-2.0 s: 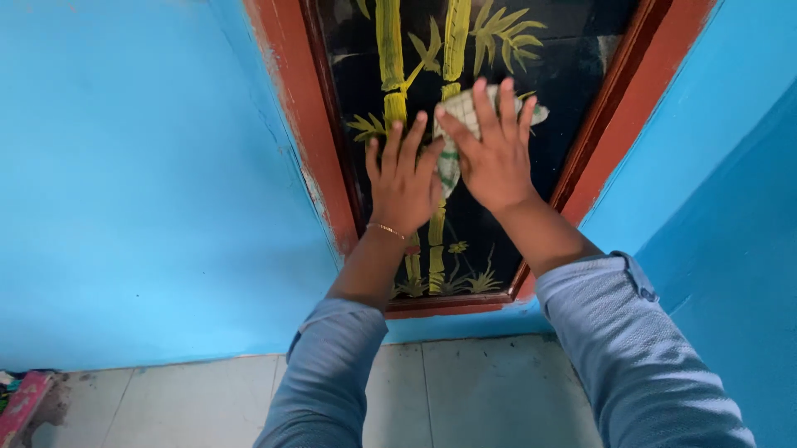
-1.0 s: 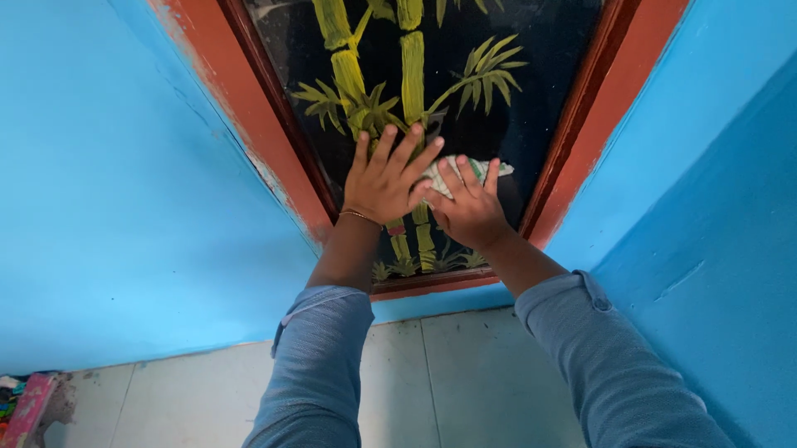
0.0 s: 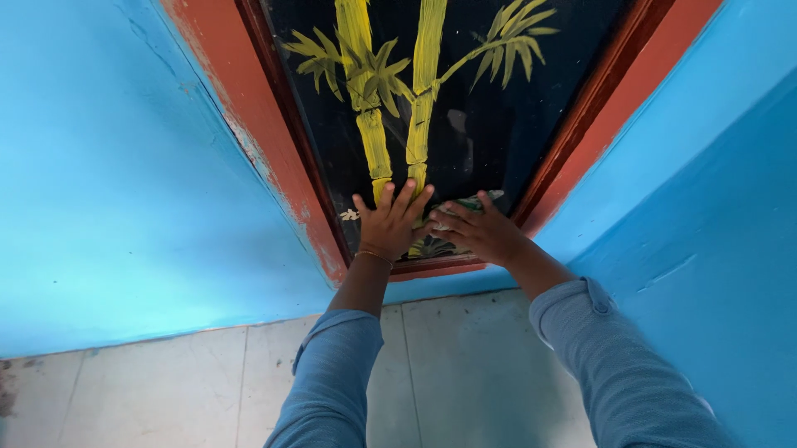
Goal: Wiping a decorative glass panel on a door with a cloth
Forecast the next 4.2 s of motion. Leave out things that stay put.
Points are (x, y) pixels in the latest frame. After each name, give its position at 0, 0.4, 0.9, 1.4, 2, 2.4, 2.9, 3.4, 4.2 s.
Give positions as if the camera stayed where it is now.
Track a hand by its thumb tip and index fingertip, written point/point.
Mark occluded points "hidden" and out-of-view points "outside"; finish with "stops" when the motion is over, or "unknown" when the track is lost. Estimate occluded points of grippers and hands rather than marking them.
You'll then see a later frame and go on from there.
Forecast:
white cloth with green checks: (466, 208) (490, 165) (537, 53) (560, 29) (507, 124) (486, 182) (481, 207) (534, 115) (628, 32)
left hand: (433, 218)/(435, 189) (449, 190)/(459, 158) (474, 94)/(500, 27) (490, 58)/outside (460, 136)/(493, 100) (436, 205)/(456, 178) (430, 245)/(439, 214) (475, 161)/(497, 99) (573, 82)/(621, 6)
right hand: (445, 229)/(428, 215) (479, 194)/(450, 189) (491, 102)/(467, 62) (497, 82)/(487, 21) (465, 151)/(458, 121) (457, 202)/(447, 179) (462, 224)/(443, 216) (506, 140)/(488, 121) (575, 74)/(577, 41)

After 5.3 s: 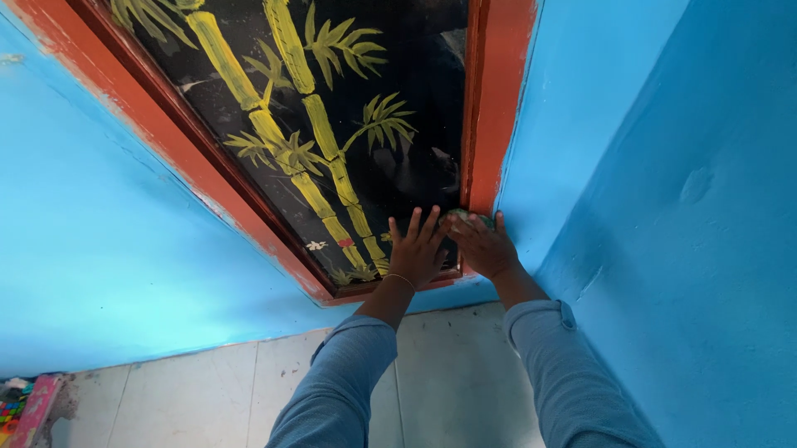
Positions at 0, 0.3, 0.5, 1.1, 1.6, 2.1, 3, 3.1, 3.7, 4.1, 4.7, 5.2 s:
white cloth with green checks: (467, 223) (467, 235) (465, 235) (478, 136) (461, 123) (407, 123) (341, 110) (335, 112) (300, 118) (294, 120) (354, 129) (422, 127)
left hand: (443, 251)/(453, 218) (430, 260)/(447, 232) (427, 264)/(443, 236) (409, 210)/(412, 163) (350, 177)/(348, 131) (347, 169)/(346, 126) (319, 185)/(307, 148) (310, 192)/(311, 163) (285, 178)/(266, 144) (292, 177)/(273, 140) (308, 183)/(307, 152) (323, 185)/(327, 155)
right hand: (461, 238)/(444, 223) (460, 247)/(443, 234) (464, 246)/(443, 235) (465, 158)/(452, 132) (431, 128)/(436, 89) (379, 130)/(382, 92) (322, 128)/(301, 102) (316, 131)/(294, 105) (276, 138)/(270, 116) (271, 142)/(259, 123) (337, 154)/(313, 140) (398, 145)/(387, 125)

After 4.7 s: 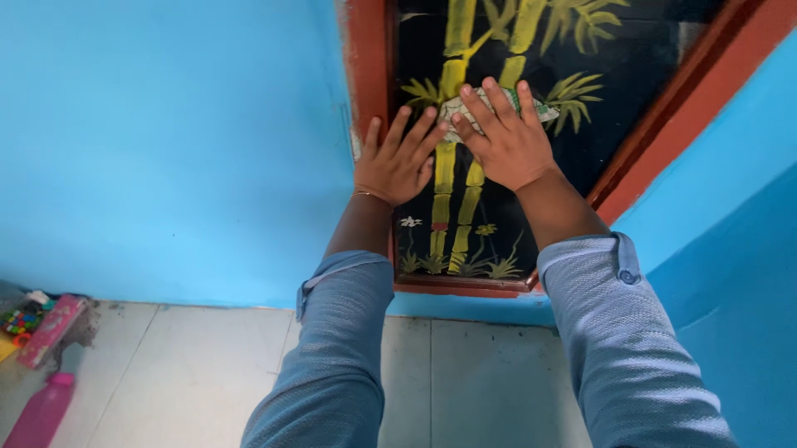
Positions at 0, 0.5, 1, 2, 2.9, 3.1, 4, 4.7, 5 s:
white cloth with green checks: (496, 112) (566, 125) (586, 138) (507, 137) (451, 149) (450, 162) (563, 160) (562, 179) (538, 182)
left hand: (429, 155)/(447, 123) (446, 161)/(468, 130) (477, 170)/(497, 138) (444, 160)/(468, 123) (408, 151)/(419, 126) (403, 171)/(419, 147) (487, 210)/(492, 162) (493, 214)/(495, 174) (473, 215)/(468, 171)
right hand: (465, 134)/(452, 113) (531, 139)/(531, 115) (554, 146)/(570, 117) (476, 150)/(501, 117) (417, 171)/(408, 146) (419, 186)/(407, 163) (538, 172)/(532, 146) (533, 183)/(560, 159) (510, 188)/(540, 164)

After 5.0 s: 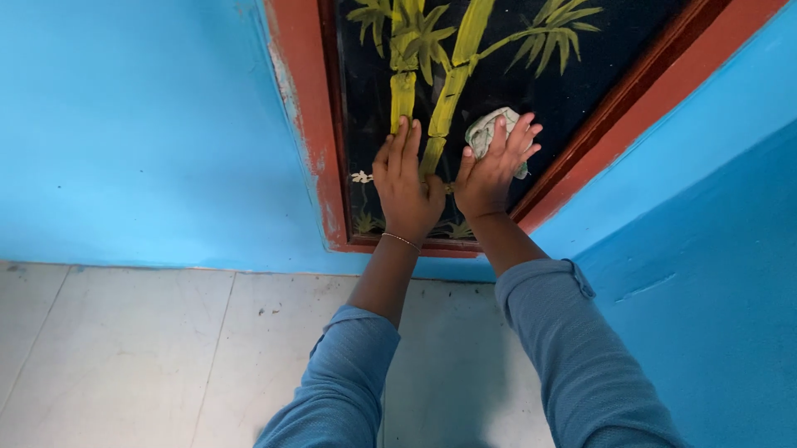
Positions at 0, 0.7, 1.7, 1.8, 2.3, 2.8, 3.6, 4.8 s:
white cloth with green checks: (498, 137) (410, 127) (480, 157) (487, 159) (505, 168) (476, 180) (402, 183) (487, 183)
left hand: (422, 173)/(417, 120) (371, 174)/(350, 113) (462, 192)/(440, 145) (470, 193)/(452, 148) (478, 205)/(465, 159) (440, 201)/(441, 165) (390, 203)/(381, 159) (462, 163)/(480, 125)
right hand: (467, 143)/(501, 115) (388, 132)/(372, 110) (444, 179)/(432, 155) (457, 179)/(446, 157) (476, 176)/(504, 150) (453, 189)/(464, 163) (369, 207)/(362, 179) (467, 192)/(455, 171)

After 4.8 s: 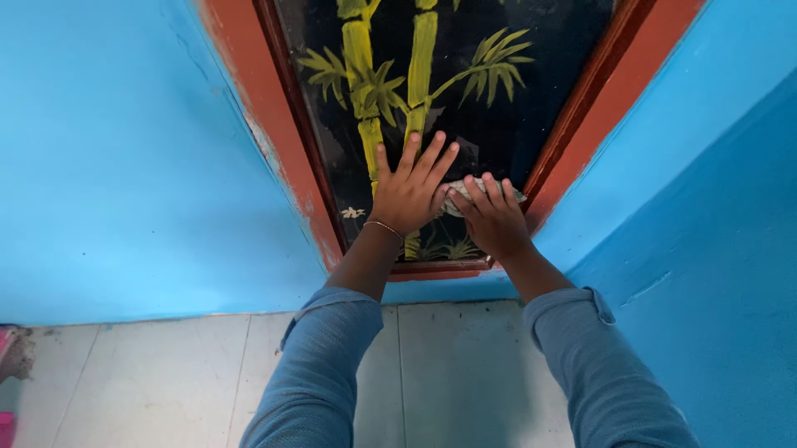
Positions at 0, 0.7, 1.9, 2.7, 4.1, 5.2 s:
white cloth with green checks: (479, 197) (556, 47) (581, 83) (550, 129) (516, 193) (521, 140)
left hand: (449, 181)/(459, 146) (449, 126)/(482, 65) (507, 121)/(558, 82) (490, 174)/(528, 127) (481, 232)/(495, 195) (477, 161)/(514, 118)
right hand: (463, 208)/(447, 189) (554, 64)/(544, 20) (566, 109)/(558, 68) (538, 152)/(532, 115) (518, 215)/(498, 183) (518, 158)/(527, 135)

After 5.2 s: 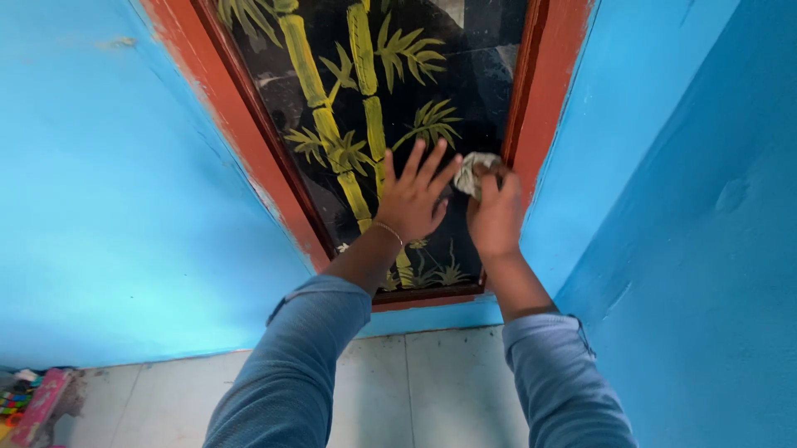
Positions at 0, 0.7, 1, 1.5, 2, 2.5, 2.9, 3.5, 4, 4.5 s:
white cloth with green checks: (478, 174) (477, 110) (467, 141) (453, 215) (455, 237) (451, 250) (439, 193) (435, 104) (432, 177) (432, 216)
left hand: (442, 195)/(461, 158) (411, 150)/(424, 113) (416, 175)/(433, 142) (418, 218)/(433, 189) (417, 251)/(430, 225) (406, 258)/(422, 233) (396, 219)/(409, 188) (401, 167)/(393, 118) (404, 212)/(397, 180) (399, 230)/(399, 201)
right hand: (479, 190)/(482, 170) (452, 126)/(455, 87) (440, 158)/(439, 125) (433, 229)/(426, 206) (444, 250)/(426, 234) (448, 260)/(425, 245) (439, 203)/(427, 189) (441, 129)/(407, 95) (424, 190)/(402, 171) (427, 228)/(405, 212)

